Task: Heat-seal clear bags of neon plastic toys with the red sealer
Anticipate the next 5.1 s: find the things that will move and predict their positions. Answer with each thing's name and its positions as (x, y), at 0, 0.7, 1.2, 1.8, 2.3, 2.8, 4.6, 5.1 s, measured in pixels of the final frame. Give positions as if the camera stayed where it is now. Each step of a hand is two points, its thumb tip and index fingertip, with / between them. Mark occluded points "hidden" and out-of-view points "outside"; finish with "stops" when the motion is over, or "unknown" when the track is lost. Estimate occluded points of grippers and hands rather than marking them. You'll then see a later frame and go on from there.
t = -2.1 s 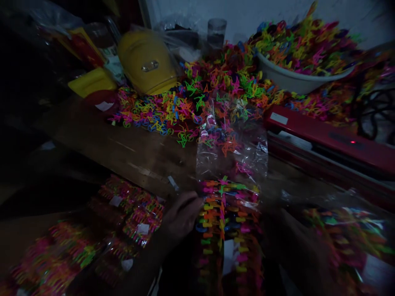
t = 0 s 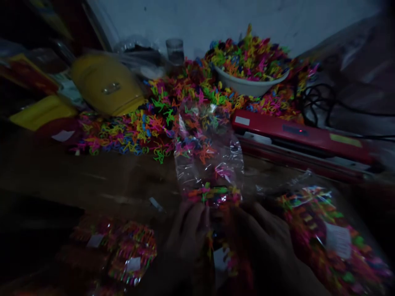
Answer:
clear bag of neon toys: (215, 226) (215, 227) (211, 233) (207, 233) (207, 232) (204, 229) (205, 236) (209, 237)
left hand: (203, 212)/(203, 207) (176, 228)/(186, 219) (187, 254)/(188, 251) (183, 293)/(188, 283) outside outside (180, 278)/(182, 262) outside
right hand: (242, 224)/(232, 210) (252, 223)/(245, 223) (260, 242)/(255, 243) (255, 278)/(252, 277) outside (259, 294)/outside (245, 248)/(234, 245) (256, 274)/(250, 274)

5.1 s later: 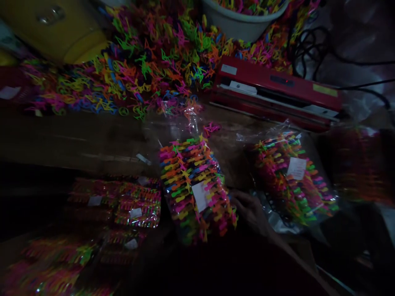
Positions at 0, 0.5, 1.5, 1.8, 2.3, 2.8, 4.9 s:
clear bag of neon toys: (194, 183) (188, 154) (196, 134) (194, 134) (195, 133) (195, 134) (180, 142)
left hand: (175, 227)/(175, 226) (182, 193)/(177, 182) (219, 168)/(215, 151) (226, 172)/(219, 147) (228, 162)/(227, 143) (224, 164)/(226, 144) (179, 187)/(174, 173)
right hand: (230, 199)/(227, 201) (220, 163)/(216, 165) (240, 167)/(236, 163) (237, 163)/(235, 159) (237, 167)/(238, 164) (236, 159)/(230, 155) (210, 215)/(209, 218)

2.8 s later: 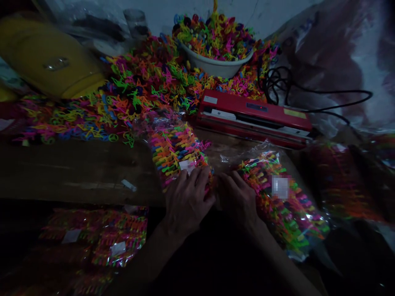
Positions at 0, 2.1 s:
clear bag of neon toys: (180, 158) (163, 167)
left hand: (210, 186)/(211, 166) (162, 215)/(156, 201)
right hand: (222, 181)/(216, 176) (198, 246)/(197, 250)

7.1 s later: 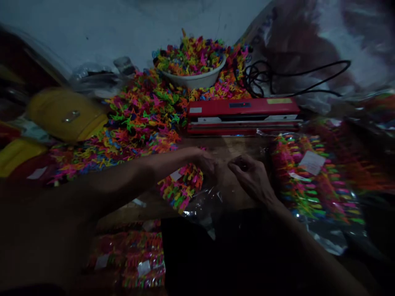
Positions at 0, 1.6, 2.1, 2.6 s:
clear bag of neon toys: (183, 185) (231, 177) stops
left hand: (221, 177)/(221, 177) (217, 129)/(216, 140) (211, 127)/(213, 137) (209, 127)/(210, 133)
right hand: (234, 164)/(233, 168) (241, 126)/(242, 133) (248, 125)/(242, 136) (253, 127)/(256, 130)

